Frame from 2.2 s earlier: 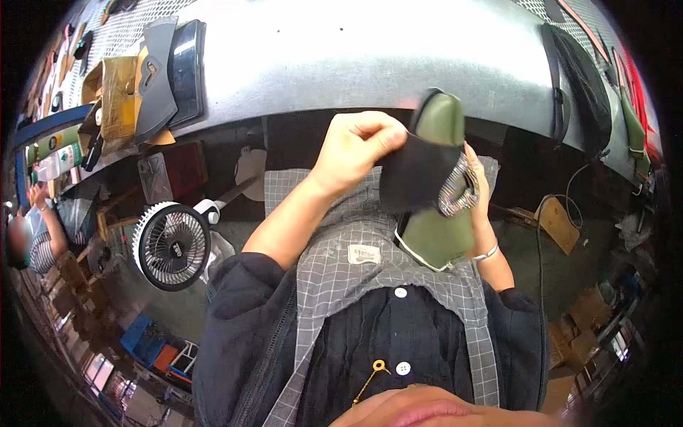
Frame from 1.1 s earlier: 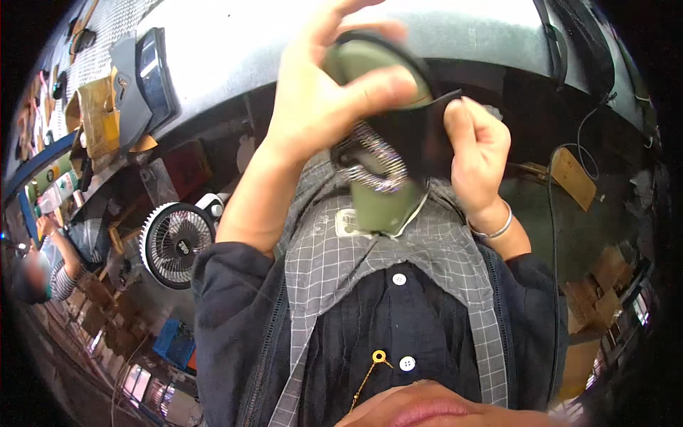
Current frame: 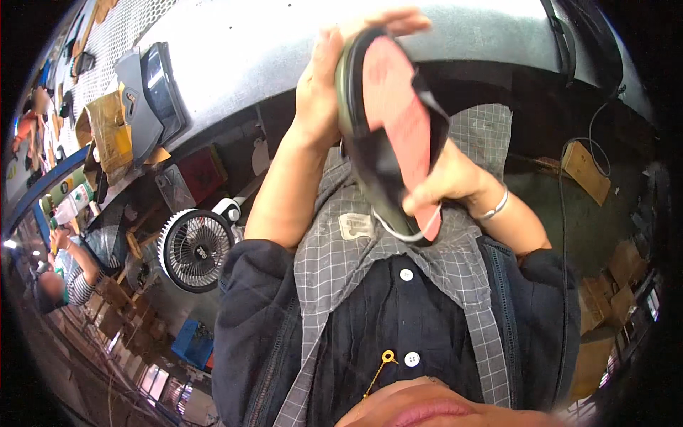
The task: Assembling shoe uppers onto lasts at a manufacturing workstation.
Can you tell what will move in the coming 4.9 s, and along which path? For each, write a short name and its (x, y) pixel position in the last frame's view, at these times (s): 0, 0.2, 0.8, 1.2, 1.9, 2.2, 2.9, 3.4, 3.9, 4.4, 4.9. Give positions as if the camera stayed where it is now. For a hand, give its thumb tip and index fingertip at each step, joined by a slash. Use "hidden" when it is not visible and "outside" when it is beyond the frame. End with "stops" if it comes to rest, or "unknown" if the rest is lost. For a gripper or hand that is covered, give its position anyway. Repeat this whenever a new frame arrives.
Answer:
green shoe last: (361, 133) (399, 130) (403, 136) (411, 139) (368, 117) (413, 16) outside outside (422, 58) (289, 78) (431, 118)
black upper with rhinestone heart: (382, 158) (397, 116) (402, 123) (411, 121) (235, 20) (108, 18) (100, 32) stops
black insole with pink underside: (401, 128) (402, 120) (405, 126) (413, 131) (244, 27) (109, 21) (102, 41) stops
black upper with rhinestone heart: hidden hidden hidden hidden hidden hidden outside (480, 1) (480, 1) (480, 1) outside
black insole with pink underside: hidden hidden hidden hidden outside outside hidden (156, 7) (275, 133) (317, 131) (394, 101)
left hand: (322, 19)/(405, 14) (351, 88)/(361, 37) (390, 133)/(356, 71) (407, 149)/(354, 80) (262, 48)/(268, 17) outside/(116, 12) outside (81, 74)/(94, 47) (270, 127)/(319, 104) (196, 72)/(261, 24) (417, 122)/(460, 91)
right hand: (401, 206)/(380, 106) (439, 100)/(406, 74) (427, 115)/(416, 84) (419, 153)/(429, 83) (405, 201)/(391, 117) (465, 105)/(475, 28) outside (559, 17)/(556, 5) (436, 143)/(459, 77) (462, 193)/(490, 194) outside

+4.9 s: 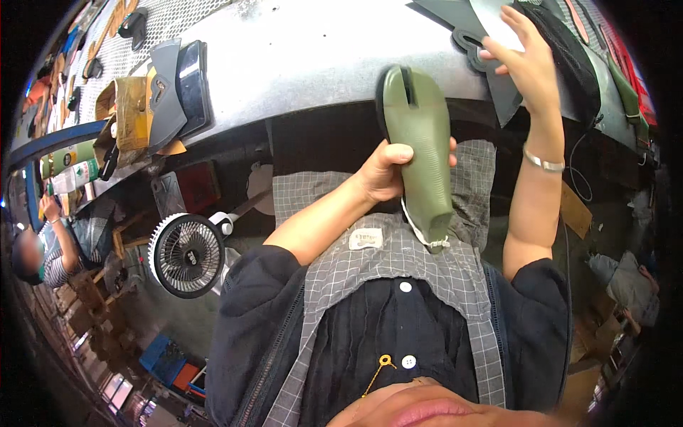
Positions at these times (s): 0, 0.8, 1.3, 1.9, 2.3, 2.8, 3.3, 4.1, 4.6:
green shoe last: (420, 149) (412, 148) (412, 148) (418, 151) (466, 168) (484, 192) (401, 165) (385, 189) (421, 160)
black upper with rhinestone heart: (477, 45) (485, 203) (424, 157) (419, 151) (454, 202) (479, 203) (402, 174) (392, 206) (416, 152)
black insole with pink underside: (391, 133) (400, 154) (400, 154) (397, 145) (449, 148) (470, 165) (415, 121) (389, 167) (420, 151)
left hand: (410, 150)/(445, 128) (377, 159)/(399, 122) (362, 128)/(369, 127) (378, 114)/(387, 121) (455, 153)/(437, 79) (443, 210)/(425, 219) (398, 116)/(390, 94) (329, 133)/(378, 125) (395, 139)/(381, 94)
right hand: (489, 36)/(503, 9) (554, 205)/(524, 212) (468, 122)/(459, 125) (451, 121)/(438, 125) (442, 161)/(431, 150) (480, 150)/(465, 154) (446, 139)/(450, 163) (417, 224)/(411, 185) (465, 117)/(418, 107)

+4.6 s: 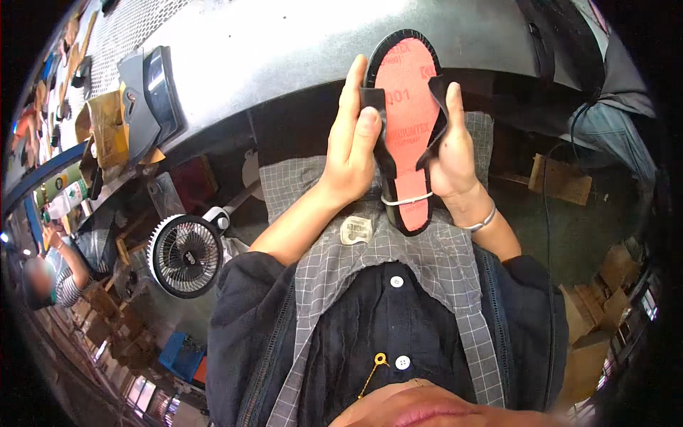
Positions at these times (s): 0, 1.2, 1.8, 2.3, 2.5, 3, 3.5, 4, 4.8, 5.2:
green shoe last: (403, 139) (395, 111) (404, 12) outside outside outside (420, 1) (359, 66) (406, 120) (407, 128)
black upper with rhinestone heart: (403, 128) (383, 100) (92, 30) (107, 38) stops
black insole with pink underside: (406, 128) (348, 108) (104, 35) (120, 43) stops
black upper with rhinestone heart: hidden hidden outside outside outside outside (484, 2) (484, 2) (484, 2) (504, 32)
black insole with pink underside: hidden outside outside outside outside hidden (303, 121) (317, 87) (373, 108) (393, 129)
left hand: (375, 118)/(358, 69) (402, 178)/(327, 70) (140, 4)/(120, 18) outside outside outside (218, 93)/(240, 69) (319, 77)/(352, 47) (380, 113)/(431, 91) (384, 118)/(420, 102)
right hand: (456, 87)/(403, 79) (410, 177)/(411, 111) (441, 98)/(452, 28) outside outside outside (456, 67)/(464, 10) (416, 157)/(423, 99) (468, 29)/outside (508, 36)/(502, 20)

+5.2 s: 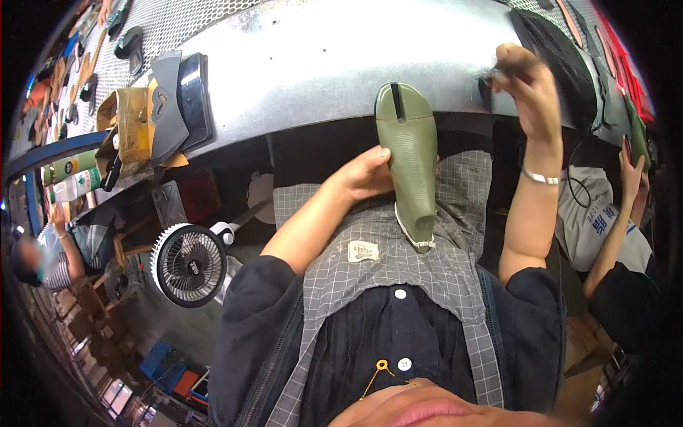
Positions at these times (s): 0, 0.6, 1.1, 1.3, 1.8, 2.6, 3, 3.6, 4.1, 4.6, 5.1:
green shoe last: (410, 160) (408, 163) (408, 163) (408, 163) (459, 202) (467, 207) (386, 189) (370, 207) (369, 175) (398, 170) (399, 172)
black upper with rhinestone heart: (502, 75) (414, 163) (412, 161) (413, 162) (428, 242) (466, 201) (398, 184) (374, 196) (384, 171) (397, 160) (399, 159)
black insole with pink underside: (397, 160) (394, 164) (394, 164) (394, 164) (423, 190) (445, 181) (412, 134) (366, 156) (397, 158) (400, 164) (398, 165)
left hand: (391, 150)/(421, 136) (363, 136)/(371, 139) (364, 134)/(371, 144) (368, 131)/(379, 137) (432, 215)/(458, 123) (421, 208)/(410, 209) (403, 119)/(396, 102) (320, 132)/(339, 132) (348, 95)/(380, 69) (377, 150)/(362, 107) (383, 170)/(358, 118)
right hand: (504, 78)/(500, 63) (462, 136)/(454, 140) (445, 134)/(442, 139) (444, 133)/(436, 139) (439, 154)/(414, 153) (449, 169)/(440, 164) (443, 148)/(450, 177) (416, 209)/(428, 214) (385, 219)/(379, 148) (443, 127)/(412, 119) (426, 171)/(415, 126)

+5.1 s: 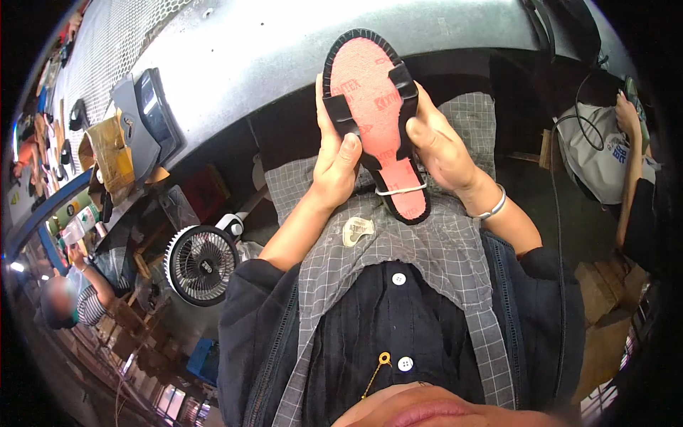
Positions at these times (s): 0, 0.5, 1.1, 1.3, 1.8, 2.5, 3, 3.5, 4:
green shoe last: (379, 130) (401, 133) (417, 160) (417, 162) (415, 161) (421, 165) (425, 170) (424, 154) (416, 145)
black upper with rhinestone heart: (374, 115) (400, 107) (417, 140) (415, 142) (415, 143) (423, 146) (427, 160) (418, 152) (410, 124)
black insole with pink underside: (376, 123) (373, 116) (386, 144) (385, 146) (382, 145) (390, 150) (400, 151) (406, 140) (406, 134)
left hand: (355, 132)/(323, 81) (349, 91)/(342, 58) (391, 126)/(380, 132) (396, 133)/(383, 134) (399, 143)/(381, 151) (399, 137)/(386, 144) (423, 154)/(380, 61) (433, 133)/(398, 75) (379, 121)/(361, 65)
right hand: (406, 124)/(389, 74) (436, 101)/(408, 49) (373, 44)/(383, 74) (367, 47)/(376, 76) (369, 50)/(373, 76) (396, 55)/(396, 78) (414, 74)/(422, 92) (440, 108)/(430, 47) (451, 84)/(419, 50)

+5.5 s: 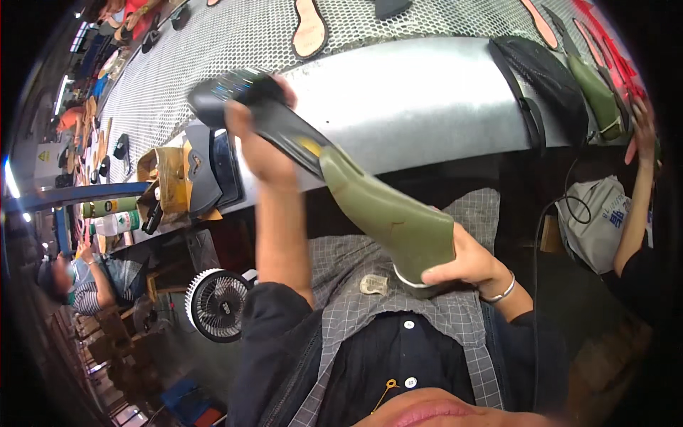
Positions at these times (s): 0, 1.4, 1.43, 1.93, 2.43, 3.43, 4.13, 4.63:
green shoe last: (393, 219) (417, 118) (417, 118) (419, 124) (338, 183) (416, 224) (412, 228) (412, 228)
black upper with rhinestone heart: (243, 94) (190, 73) stops
black insole with pink underside: (261, 123) (195, 92) stops
black upper with rhinestone heart: (392, 7) (460, 66) (452, 82) (458, 86) (458, 86) (446, 77) (417, 228) (417, 223)
black insole with pink underside: (309, 27) (254, 20) (255, 16) (333, 241) (312, 206) (403, 226) stops
left hand: (243, 100)/(265, 82) (264, 42)/(253, 42) (261, 39)/(251, 40) (298, 207)/(337, 185) (306, 187)/(339, 155) (400, 214)/(439, 196) (373, 203)/(379, 201) (376, 199)/(382, 201)
right hand: (424, 278)/(406, 210) (495, 87)/(479, 69) (507, 113)/(492, 97) (456, 178)/(462, 127) (390, 250)/(396, 206) (449, 91)/(461, 66) (478, 180)/(459, 196) (449, 196)/(450, 193)

